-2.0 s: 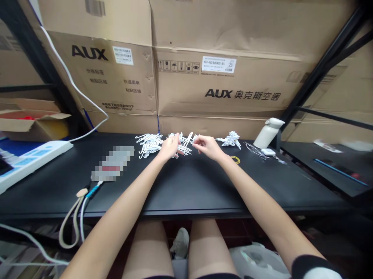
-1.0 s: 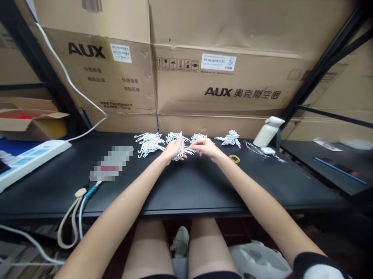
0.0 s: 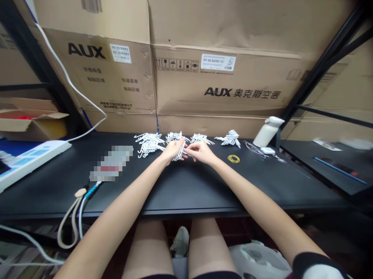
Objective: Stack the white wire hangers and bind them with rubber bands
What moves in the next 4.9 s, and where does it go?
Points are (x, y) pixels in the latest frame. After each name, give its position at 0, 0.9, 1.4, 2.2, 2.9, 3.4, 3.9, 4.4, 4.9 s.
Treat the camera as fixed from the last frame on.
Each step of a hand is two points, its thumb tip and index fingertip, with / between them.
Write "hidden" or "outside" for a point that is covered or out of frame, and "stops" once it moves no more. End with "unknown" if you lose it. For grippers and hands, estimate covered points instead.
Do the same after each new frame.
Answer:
bunch of white wire hangers: (181, 150) (182, 151) (181, 153) (181, 152) (181, 152) (183, 153) (179, 144) (169, 138) (174, 140)
left hand: (187, 138)/(188, 147) (191, 140)/(191, 150) (194, 141)/(192, 151) (191, 140)/(190, 148) (191, 140)/(191, 149) (190, 140)/(188, 150) (181, 133)/(182, 141) (161, 126)/(167, 132) (167, 127)/(172, 135)
right hand: (184, 150)/(186, 156) (185, 148)/(188, 154) (184, 152)/(189, 158) (183, 152)/(187, 161) (184, 151)/(186, 162) (183, 151)/(185, 162) (185, 148)/(188, 155) (189, 151)/(188, 151) (197, 154)/(199, 155)

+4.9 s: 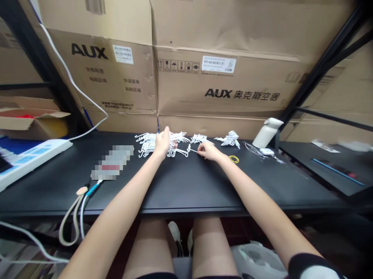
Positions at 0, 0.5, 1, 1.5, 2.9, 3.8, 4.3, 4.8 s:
bunch of white wire hangers: (174, 140) (180, 145) (181, 145) (181, 146) (183, 152) stops
white wire hanger: (191, 150) (188, 142) (186, 145) hidden hidden hidden hidden hidden
left hand: (168, 127)/(173, 135) (180, 134)/(180, 143) (182, 135)/(182, 143) (184, 136)/(183, 145) (189, 140)/(188, 149) stops
right hand: (197, 154)/(199, 155) (193, 146)/(196, 147) (191, 150)/(193, 150) (191, 149)/(192, 149) (189, 144)/(191, 154) (188, 151)/(191, 162) (186, 151)/(190, 162) (185, 151)/(189, 162)

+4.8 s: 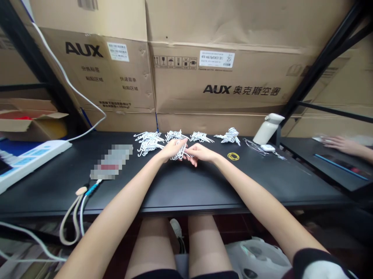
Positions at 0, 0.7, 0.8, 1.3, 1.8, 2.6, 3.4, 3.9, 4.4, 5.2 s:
bunch of white wire hangers: (181, 152) (181, 152) (181, 152) (181, 153) (180, 154) (181, 156) (179, 154) (179, 153) (170, 141) (173, 143)
left hand: (189, 139)/(188, 147) (190, 140)/(188, 149) (191, 140)/(188, 149) (191, 142)/(188, 151) (193, 144)/(189, 156) (193, 144)/(189, 156) (190, 141)/(188, 153) (189, 143)/(187, 152) (168, 130)/(172, 134) (173, 131)/(175, 136)
right hand: (183, 150)/(188, 160) (182, 151)/(188, 160) (182, 151)/(189, 160) (182, 152)/(187, 162) (181, 152)/(189, 161) (181, 151)/(187, 162) (181, 149)/(185, 158) (182, 148)/(186, 159) (184, 145)/(185, 139) (194, 149)/(193, 151)

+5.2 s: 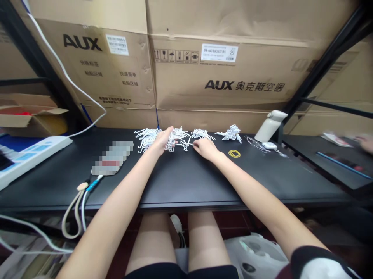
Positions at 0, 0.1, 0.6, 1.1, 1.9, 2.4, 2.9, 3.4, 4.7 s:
bunch of white wire hangers: (173, 140) (177, 141) (181, 142) (181, 141) (184, 145) (184, 144) (183, 144) (183, 146) (182, 147)
white wire hanger: (186, 144) (189, 144) (194, 143) (196, 138) (191, 139) (190, 141) (188, 141) hidden hidden
left hand: (173, 128)/(175, 133) (177, 130)/(178, 135) (182, 132)/(182, 138) (182, 131)/(181, 137) (187, 134)/(186, 141) (187, 133)/(185, 139) (186, 133)/(185, 141) (187, 134)/(188, 140) (191, 135)/(190, 140)
right hand: (195, 146)/(193, 148) (196, 146)/(194, 147) (200, 144)/(200, 142) (204, 140)/(204, 136) (197, 141)/(196, 138) (195, 143)/(195, 139) (191, 142)/(192, 139) (188, 142)/(190, 144) (186, 144)/(194, 152)

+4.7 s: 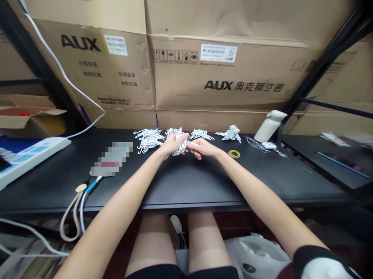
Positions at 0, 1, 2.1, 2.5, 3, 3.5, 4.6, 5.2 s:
bunch of white wire hangers: (181, 147) (181, 148) (181, 147) (173, 137) (174, 138) (176, 139) (184, 147) (185, 148)
white wire hanger: hidden hidden hidden (186, 147) (186, 147) (190, 148) (194, 134) (192, 139)
left hand: (190, 135)/(189, 141) (191, 136)/(190, 146) (190, 136)/(188, 144) (171, 125)/(173, 132) (173, 126)/(175, 133) (178, 127)/(179, 135) (192, 138)/(189, 143) (193, 139)/(188, 144)
right hand: (185, 145)/(193, 153) (185, 142)/(192, 153) (185, 141)/(195, 149) (193, 138)/(194, 141) (187, 147)/(185, 140) (190, 145)/(190, 146) (196, 133)/(201, 135) (198, 141)/(196, 140)

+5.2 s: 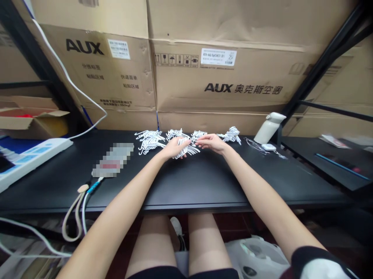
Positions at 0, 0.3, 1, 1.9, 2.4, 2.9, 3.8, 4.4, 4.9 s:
bunch of white wire hangers: (185, 149) (185, 148) (185, 148) (183, 147) (182, 147) (182, 148) (182, 149) (172, 138) (169, 138)
left hand: (194, 141)/(188, 146) (193, 141)/(189, 145) (191, 139)/(188, 144) (191, 138)/(189, 141) (191, 137)/(188, 141) (192, 138)/(190, 142) (192, 140)/(191, 143) (171, 128)/(174, 130) (167, 128)/(170, 130)
right hand: (198, 143)/(197, 142) (197, 144)/(195, 143) (194, 144)/(193, 142) (191, 143)/(190, 142) (187, 142)/(192, 150) (187, 141)/(190, 153) (188, 139)/(189, 156) (184, 147)/(184, 147) (185, 155)/(185, 154)

